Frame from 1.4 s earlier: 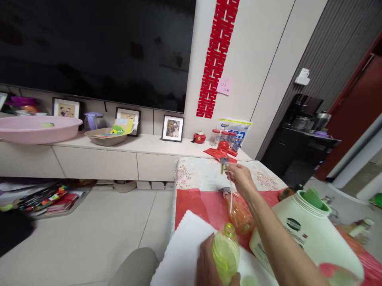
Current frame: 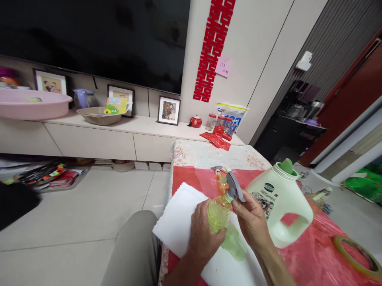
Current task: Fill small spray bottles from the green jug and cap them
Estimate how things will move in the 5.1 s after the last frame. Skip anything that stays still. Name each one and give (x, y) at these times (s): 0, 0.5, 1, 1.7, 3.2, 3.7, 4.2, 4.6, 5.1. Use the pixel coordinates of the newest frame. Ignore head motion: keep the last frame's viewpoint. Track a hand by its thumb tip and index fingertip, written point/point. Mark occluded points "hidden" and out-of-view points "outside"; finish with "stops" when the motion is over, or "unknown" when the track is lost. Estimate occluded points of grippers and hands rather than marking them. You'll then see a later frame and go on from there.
gray spray head with green trigger: (233, 188) (233, 188) (232, 190) (233, 188) (228, 186) (234, 191) (234, 196) (227, 190) (230, 188)
right hand: (233, 200)/(231, 189) (233, 200)/(230, 189) (231, 201)/(229, 191) (227, 201)/(227, 194) (240, 202)/(244, 189) (245, 189)/(242, 184) (234, 205)/(228, 187) (231, 189)/(222, 186) (235, 182)/(221, 180)

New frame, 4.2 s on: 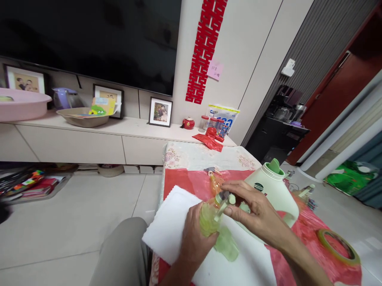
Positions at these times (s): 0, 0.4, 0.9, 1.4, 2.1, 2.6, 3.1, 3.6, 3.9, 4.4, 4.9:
gray spray head with green trigger: (225, 198) (219, 191) (221, 189) (220, 192) (227, 197) (216, 189) (221, 184) (220, 186) (222, 188) (223, 189) (224, 191)
right hand: (225, 207)/(220, 189) (223, 190)/(214, 188) (227, 183)/(213, 182) (227, 188)/(222, 191) (228, 190)/(213, 195) (222, 192)/(225, 196) (218, 186)/(216, 164) (226, 199)/(240, 177) (228, 201)/(239, 172) (222, 200)/(235, 176) (216, 198)/(240, 186)

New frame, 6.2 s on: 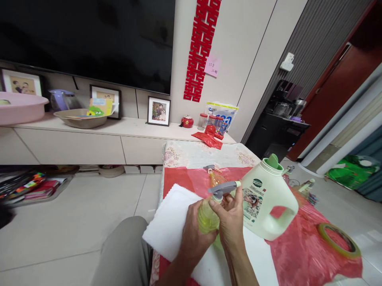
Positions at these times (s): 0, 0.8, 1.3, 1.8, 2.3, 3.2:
yellow ribbed plastic bottle: (208, 216) (209, 216) (209, 215) (208, 215) (213, 219) (283, 223)
gray spray head with green trigger: (223, 189) (223, 189) (223, 189) (221, 186) (231, 195) (335, 188)
left hand: (214, 225)/(205, 202) (213, 226)/(205, 202) (212, 225)/(205, 201) (210, 228)/(200, 199) (212, 234)/(206, 203) (205, 235)/(206, 205)
right hand: (213, 198)/(239, 181) (215, 198)/(240, 182) (216, 198)/(241, 184) (235, 198)/(232, 190) (227, 198)/(219, 189) (325, 187)/(311, 180)

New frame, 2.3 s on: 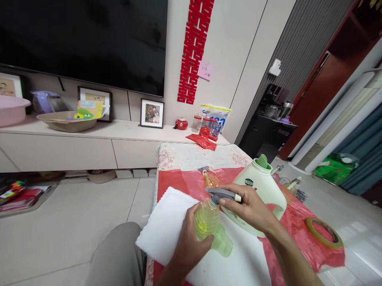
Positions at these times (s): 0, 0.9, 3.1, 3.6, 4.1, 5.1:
yellow ribbed plastic bottle: (207, 220) (270, 219) (298, 209) (299, 211) (307, 211) (307, 211)
gray spray head with green trigger: (223, 195) (315, 183) (313, 193) (312, 192) (318, 197) (318, 197)
right hand: (219, 198)/(212, 190) (305, 183)/(295, 177) (305, 191)/(309, 192) (303, 193)/(312, 189) unknown

